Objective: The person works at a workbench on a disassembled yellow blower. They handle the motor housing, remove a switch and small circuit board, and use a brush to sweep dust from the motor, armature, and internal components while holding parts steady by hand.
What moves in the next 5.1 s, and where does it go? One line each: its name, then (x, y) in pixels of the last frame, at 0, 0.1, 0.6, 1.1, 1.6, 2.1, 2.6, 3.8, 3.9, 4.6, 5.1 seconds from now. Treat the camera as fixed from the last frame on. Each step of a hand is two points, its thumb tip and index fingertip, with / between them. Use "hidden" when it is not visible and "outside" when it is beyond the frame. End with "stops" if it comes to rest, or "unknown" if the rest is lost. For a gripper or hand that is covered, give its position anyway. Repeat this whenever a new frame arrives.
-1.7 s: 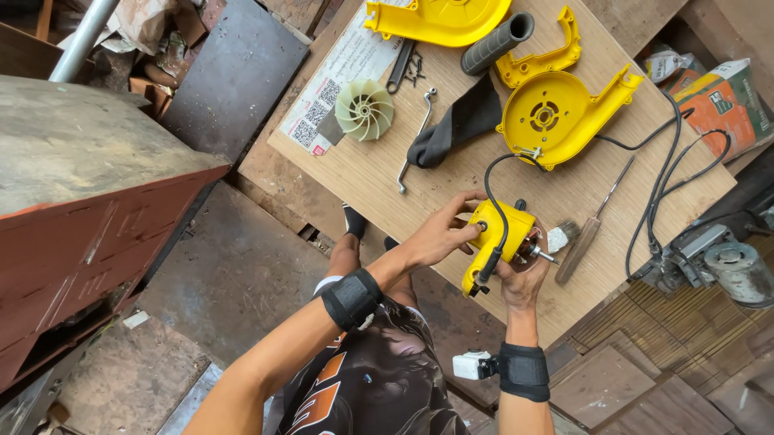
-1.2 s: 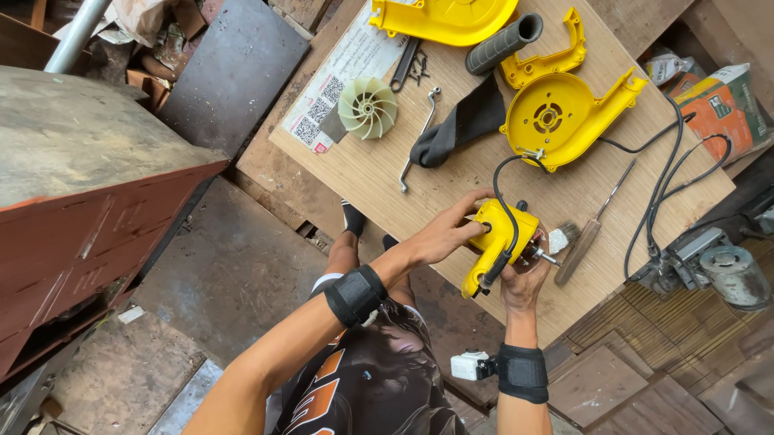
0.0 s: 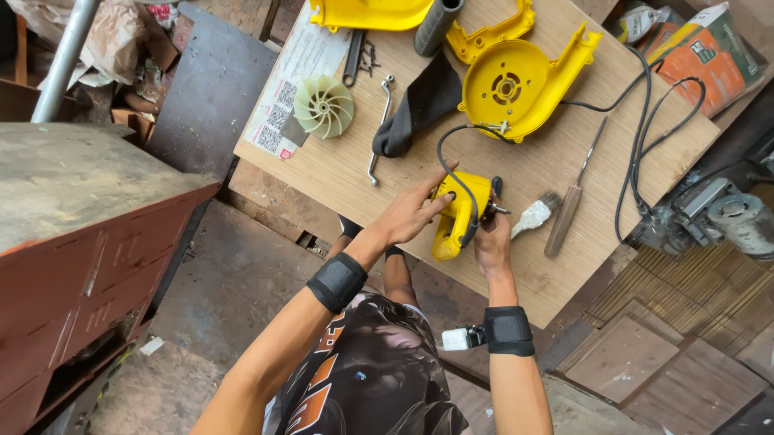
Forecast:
left hand: (448, 197)/(453, 161) (444, 198)/(452, 161) (443, 197)/(449, 170) (439, 194)/(452, 171) (435, 195)/(450, 171) (430, 207)/(438, 194) (427, 199)/(430, 191) (425, 198)/(424, 192) (425, 198)/(424, 193) (425, 200)/(424, 195) (432, 203)/(428, 188)
right hand: (469, 222)/(476, 188) (466, 224)/(479, 187) (459, 224)/(475, 184) (455, 226)/(473, 184) (457, 226)/(474, 185) (454, 226)/(472, 185) stops

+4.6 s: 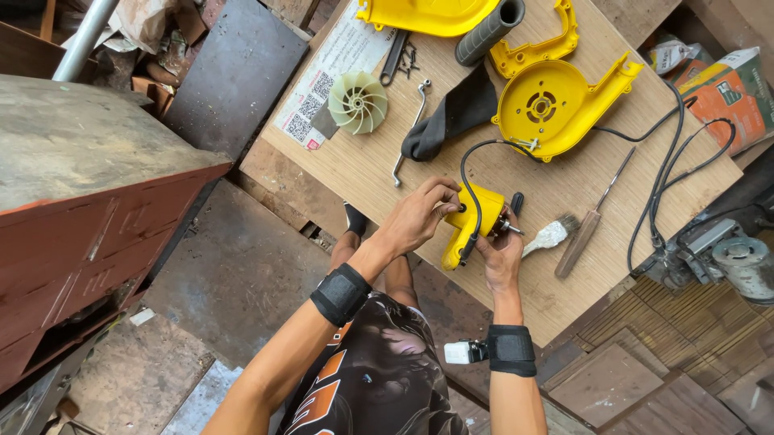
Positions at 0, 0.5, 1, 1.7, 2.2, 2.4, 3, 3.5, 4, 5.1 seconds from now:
left hand: (453, 207)/(453, 203) (460, 211)/(457, 195) (458, 209)/(462, 193) (455, 209)/(461, 194) (457, 210)/(465, 195) (458, 210)/(465, 197) (448, 210)/(455, 186) (461, 212)/(465, 178) (463, 217)/(471, 179) (464, 224)/(480, 183)
right hand: (472, 239)/(493, 200) (473, 239)/(492, 201) (474, 238)/(491, 199) (471, 239)/(491, 201) (472, 241)/(492, 201) (472, 242)/(492, 201) (466, 240)/(494, 203) (484, 248)/(494, 204) (486, 254)/(495, 208) (486, 256)/(503, 207)

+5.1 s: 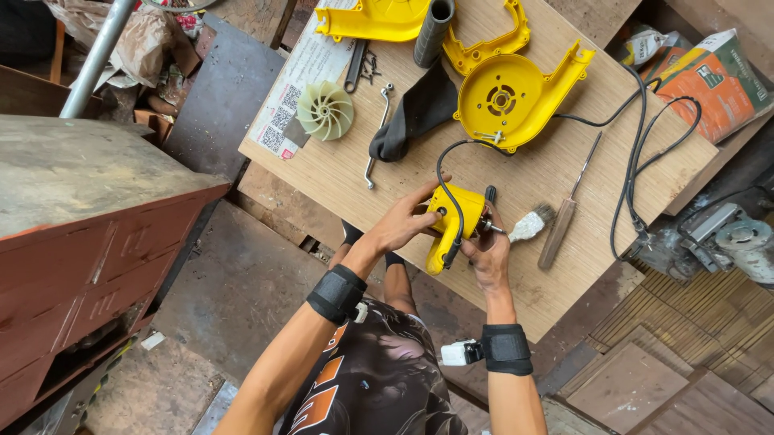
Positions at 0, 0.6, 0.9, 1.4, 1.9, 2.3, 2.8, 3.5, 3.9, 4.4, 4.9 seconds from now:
right hand: (460, 246)/(477, 198) (460, 245)/(478, 199) (462, 249)/(478, 199) (458, 247)/(477, 200) (457, 243)/(481, 200) (457, 245)/(479, 199) (454, 244)/(479, 200) (452, 246)/(478, 201) (454, 247)/(478, 200) (456, 244)/(472, 201) (466, 223)/(474, 196)

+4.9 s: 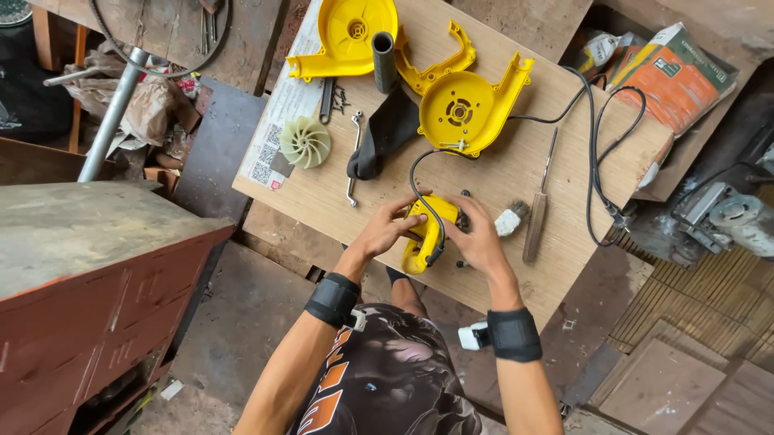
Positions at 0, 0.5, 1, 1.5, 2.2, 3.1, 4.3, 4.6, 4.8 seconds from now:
small black round cap: (460, 263) (460, 263) (460, 263) (460, 263) (460, 263) (460, 263) (460, 263) (484, 247) (459, 216)
left hand: (422, 217)/(430, 191) (416, 229)/(421, 196) (413, 229)/(420, 199) (413, 237)/(420, 197) (417, 232)/(423, 194) (415, 218)/(414, 186) (415, 211)/(414, 178) (414, 213)/(412, 180) (413, 218)/(418, 183)
right hand: (441, 222)/(447, 197) (422, 227)/(428, 198) (417, 230)/(430, 198) (419, 228)/(425, 196) (419, 227)/(429, 195) (415, 218)/(419, 190) (465, 270)/(464, 257) (471, 249)/(474, 239) (466, 225)/(466, 214)

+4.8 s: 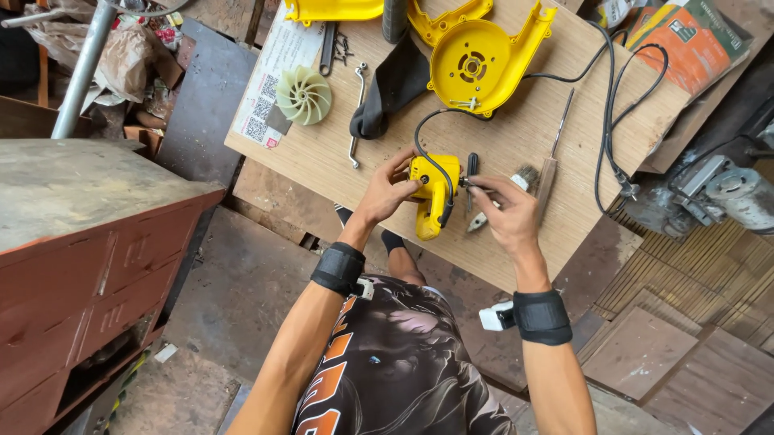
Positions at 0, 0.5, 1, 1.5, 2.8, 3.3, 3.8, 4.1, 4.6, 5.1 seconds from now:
yellow blower motor housing with cord: (435, 187) (424, 192) (422, 193) (422, 192) (425, 205) (426, 205) (430, 203) (425, 205) (426, 198) (431, 193)
small black round cap: (464, 182) hidden hidden hidden hidden hidden hidden hidden (424, 196) hidden
left hand: (416, 184)/(421, 148) (417, 184)/(417, 151) (417, 187)/(417, 152) (416, 186)/(414, 151) (419, 203)/(422, 165) (419, 203)/(420, 167) (419, 203)/(425, 164) (432, 204)/(424, 164) (425, 200)/(421, 159) (419, 186)/(425, 159)
right hand: (473, 192)/(473, 180) (420, 182)/(420, 172) (420, 184)/(425, 174) (420, 180)/(429, 168) (422, 192)/(429, 162) (422, 193)/(426, 165) (426, 192)/(431, 161) (425, 194)/(426, 160) (431, 188)/(432, 160) (430, 221)/(454, 161)

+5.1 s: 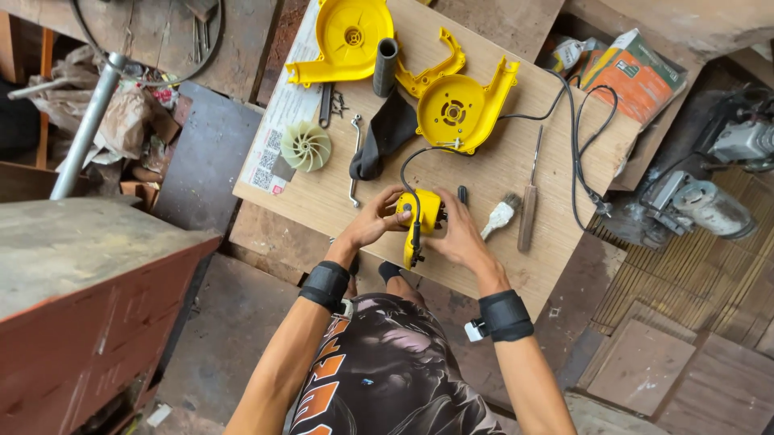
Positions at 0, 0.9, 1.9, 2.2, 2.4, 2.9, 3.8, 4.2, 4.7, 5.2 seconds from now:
yellow blower motor housing with cord: (420, 219) (422, 220) (424, 204) (426, 202) (428, 203) (432, 213) (425, 215) (423, 212) stops
left hand: (409, 213)/(411, 189) (407, 210)/(408, 197) (408, 201)/(406, 186) (401, 193)/(408, 182) (382, 191)/(396, 181) (367, 191)/(365, 170) (425, 231)/(430, 177) (425, 221)/(436, 173) (418, 207)/(433, 174) (419, 204)/(434, 174)
right hand: (421, 244)/(437, 188) (424, 240)/(450, 192) (419, 214)/(442, 176) (419, 212)/(448, 179) (420, 215)/(450, 181) (426, 230)/(456, 190) (431, 225)/(445, 190) (422, 220)/(439, 183) stops

